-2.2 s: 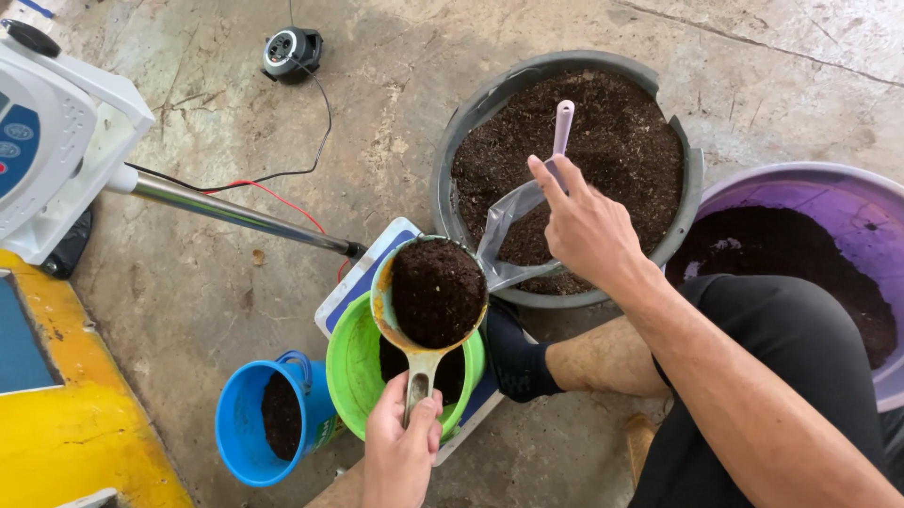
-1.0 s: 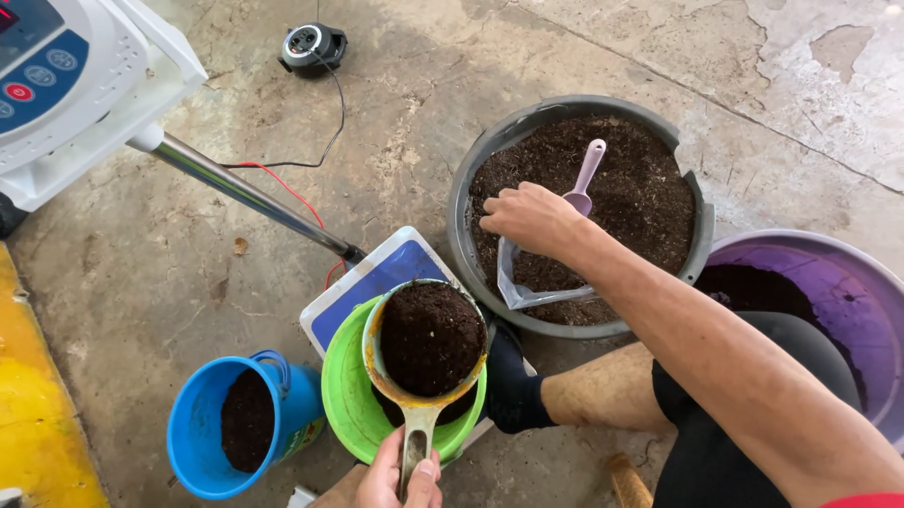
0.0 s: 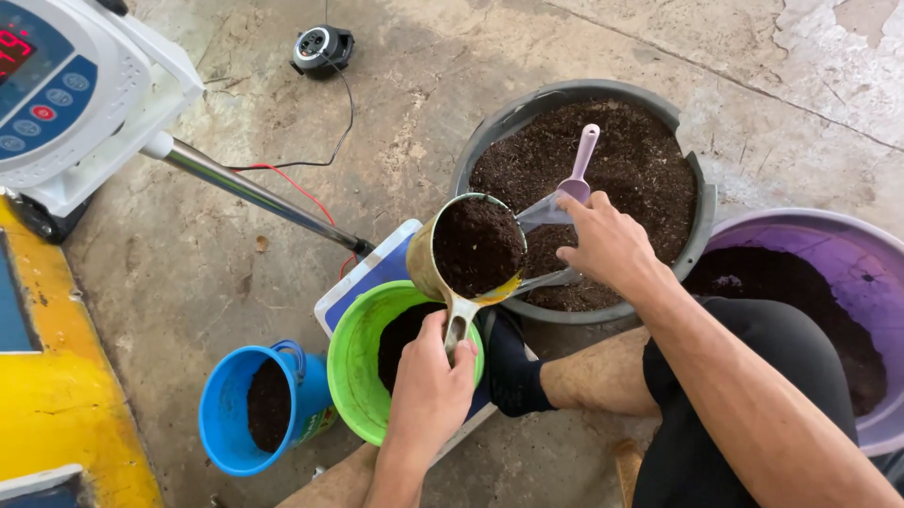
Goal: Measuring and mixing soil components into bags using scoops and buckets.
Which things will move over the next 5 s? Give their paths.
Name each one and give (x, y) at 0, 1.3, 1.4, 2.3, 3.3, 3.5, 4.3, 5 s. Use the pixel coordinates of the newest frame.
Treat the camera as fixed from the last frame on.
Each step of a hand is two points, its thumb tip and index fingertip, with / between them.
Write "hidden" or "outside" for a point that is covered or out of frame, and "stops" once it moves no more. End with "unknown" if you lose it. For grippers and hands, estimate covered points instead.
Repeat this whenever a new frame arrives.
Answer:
stained pale green dipper scoop: (466, 251) (547, 220) (549, 219) (567, 216) (572, 210) (567, 209) (559, 220) (419, 319)
left hand: (465, 343)/(460, 324) (506, 315)/(489, 304) (508, 316)/(491, 303) (512, 313)/(497, 297) (526, 321)/(504, 283) (526, 321)/(505, 285) (522, 320)/(504, 296) (396, 397)/(403, 398)
right hand: (563, 255)/(564, 196) (586, 260)/(570, 195) (585, 259)/(567, 195) (590, 264)/(562, 189) (582, 257)/(571, 198) (579, 257)/(568, 196) (578, 260)/(572, 188) (595, 260)/(577, 197)

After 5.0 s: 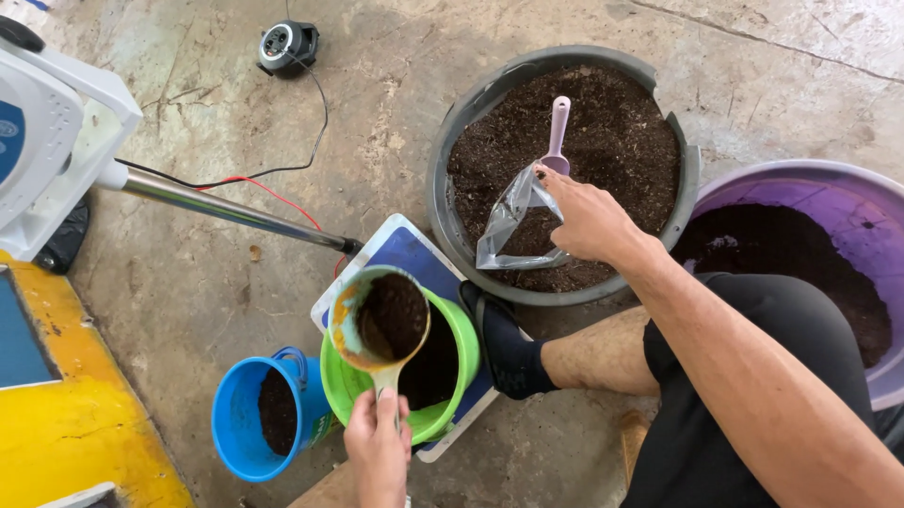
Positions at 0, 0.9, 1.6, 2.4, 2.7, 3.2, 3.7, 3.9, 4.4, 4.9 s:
stained pale green dipper scoop: (381, 320) (383, 330) (383, 330) (383, 330) (383, 330) (383, 330) (383, 330) (420, 351) (404, 343) (367, 306)
left hand: (387, 391)/(396, 390) (496, 229)/(481, 211) (487, 196)/(467, 187) (476, 233)/(469, 202) (477, 236)/(471, 200) (467, 243)/(465, 202) (419, 278)/(392, 272) (435, 387)/(405, 403) (414, 373)/(423, 386) (405, 405)/(405, 387)
right hand: (574, 231)/(550, 167) (587, 216)/(554, 175) (583, 215)/(542, 167) (560, 221)/(562, 157) (546, 200)/(558, 163) (583, 226)/(550, 177) (574, 238)/(557, 164) (566, 235)/(552, 166) (569, 222)/(549, 160) (570, 226)/(548, 163)

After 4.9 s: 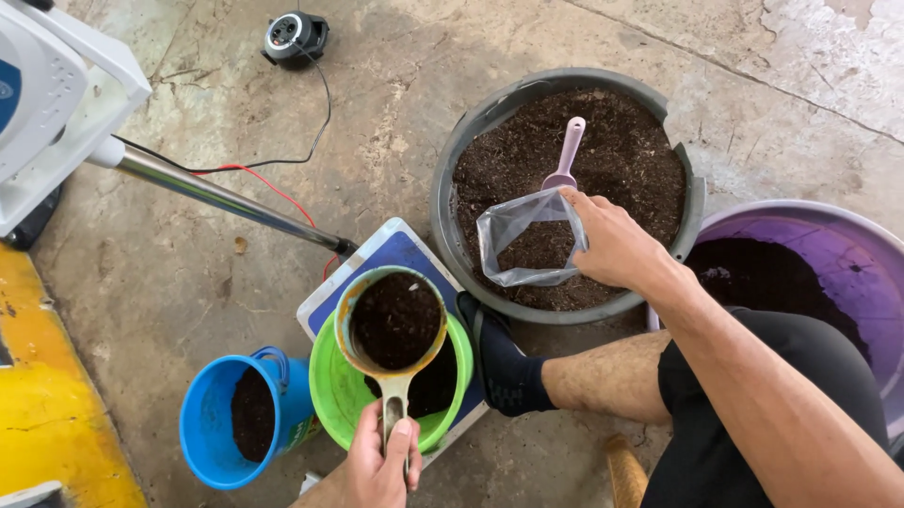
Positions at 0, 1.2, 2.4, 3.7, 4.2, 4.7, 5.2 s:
stained pale green dipper scoop: (391, 323) (595, 219) (637, 204) (335, 358) (397, 378) (413, 354) (413, 331)
clear plastic bag: (528, 238) (549, 242) (548, 269) (534, 234) (537, 238) (530, 234) (528, 234)
left hand: (403, 423)/(404, 404) (501, 322)/(477, 290) (484, 324)/(484, 283) (371, 425)/(364, 401) (336, 396)/(342, 365) (354, 351)/(366, 331) (368, 372)/(363, 361)
right hand: (586, 251)/(568, 186) (577, 260)/(567, 185) (566, 255)/(560, 196) (584, 247)/(567, 189) (589, 247)/(575, 180) (581, 240)/(573, 172) (581, 245)/(571, 175)

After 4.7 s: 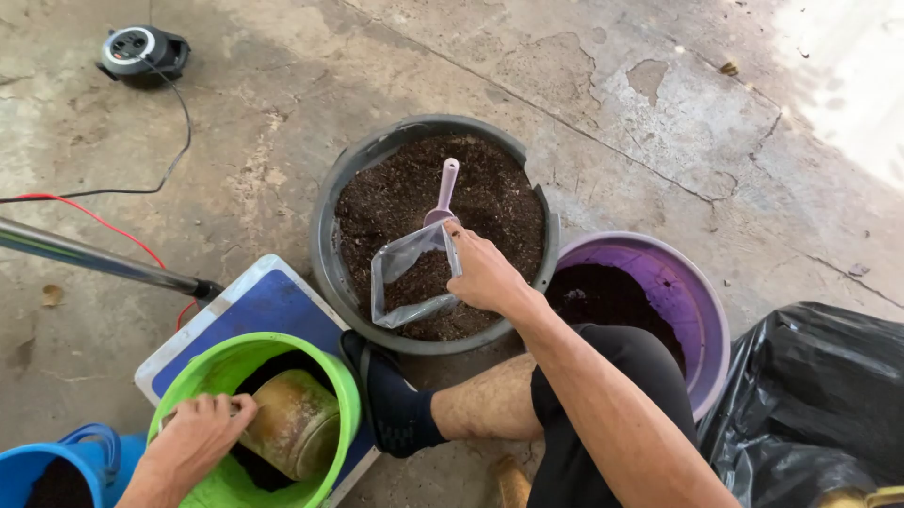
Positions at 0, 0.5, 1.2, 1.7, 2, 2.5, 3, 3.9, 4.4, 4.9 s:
stained pale green dipper scoop: (292, 421) (293, 392) (283, 400) (289, 414) (307, 413) (286, 416) (271, 379) (378, 255) (409, 243) (409, 253)
clear plastic bag: (415, 275) (415, 277) (405, 280) (401, 281) (406, 282) (416, 280) (415, 276) (424, 282) (428, 305) (430, 308)
left hand: (218, 423)/(234, 396) (238, 443)/(231, 432) (307, 444)/(301, 450) (299, 461)/(298, 469) (319, 446)/(305, 465) (273, 463)/(285, 487) (274, 473)/(295, 455) (389, 338)/(366, 340) (393, 342)/(380, 331) (384, 347)/(366, 322)
right hand: (464, 279)/(452, 215) (463, 283)/(450, 218) (459, 287)/(443, 223) (451, 285)/(432, 221) (457, 284)/(440, 226) (463, 284)/(444, 218) (465, 285)/(444, 214) (457, 282)/(444, 211) (450, 285)/(438, 242) (444, 279)/(434, 235)

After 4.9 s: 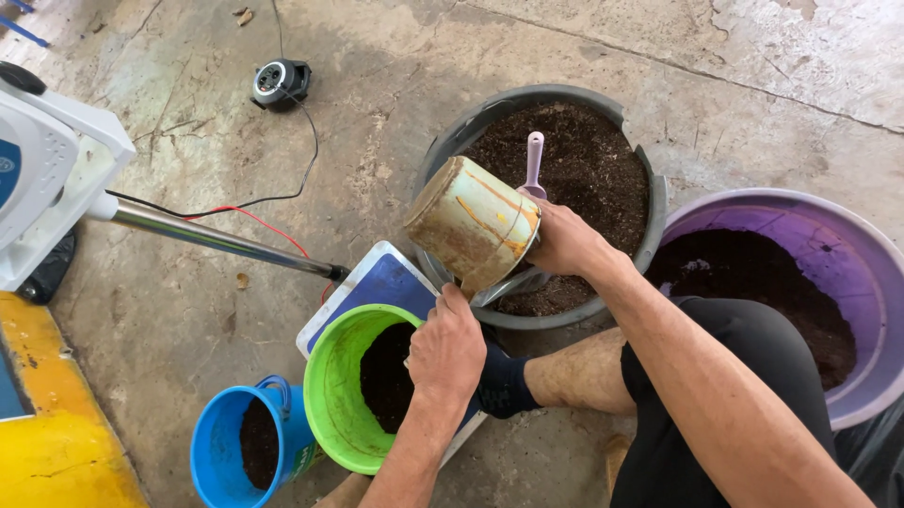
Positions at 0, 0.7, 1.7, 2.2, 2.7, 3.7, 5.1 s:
stained pale green dipper scoop: (473, 222) (415, 250) (283, 312) (287, 303) (142, 352) (260, 428) (260, 428)
clear plastic bag: (511, 279) (500, 259) (498, 262) (496, 265) (496, 265) (500, 265) (511, 252)
left hand: (461, 312)/(445, 289) (435, 339)/(418, 319) (328, 379)/(336, 375) (328, 360)/(342, 359) (152, 432)/(163, 433) unknown
right hand: (522, 250)/(509, 207) (538, 253)/(515, 195) (502, 249)/(496, 229) (503, 263)/(492, 217) (529, 256)/(532, 243) (520, 271)/(522, 249) (541, 238)/(537, 217)

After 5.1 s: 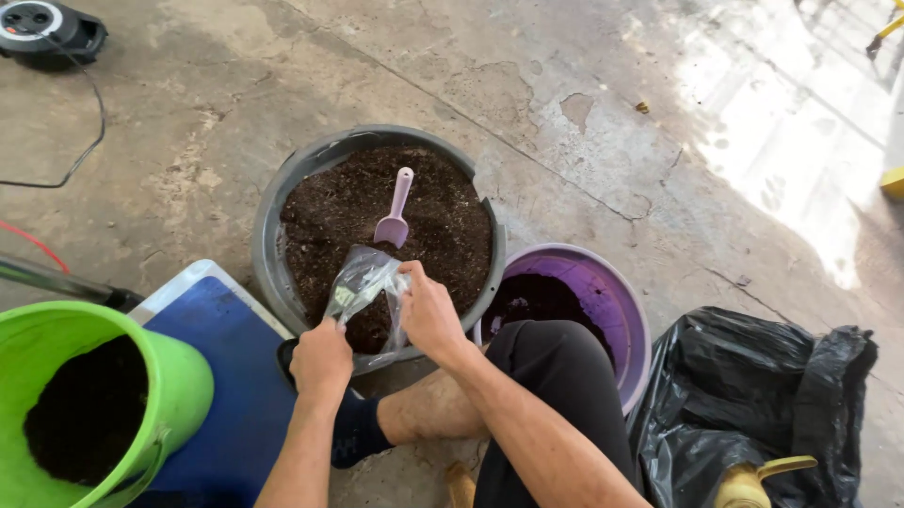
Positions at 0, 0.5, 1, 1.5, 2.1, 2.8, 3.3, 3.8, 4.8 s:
clear plastic bag: (367, 303) (319, 355) outside outside (219, 484) (207, 493) (211, 481) (220, 473) (223, 487)
left hand: (349, 328)/(333, 326) (234, 383)/(251, 404) outside outside (134, 502)/(128, 505) outside outside outside outside
right hand: (406, 293)/(404, 272) (396, 287)/(387, 268) (235, 435)/(208, 422) (257, 453)/(232, 434) (245, 430)/(262, 423) (247, 409)/(253, 403) (267, 388)/(273, 387) (283, 393)/(287, 402) (239, 471)/(253, 441)

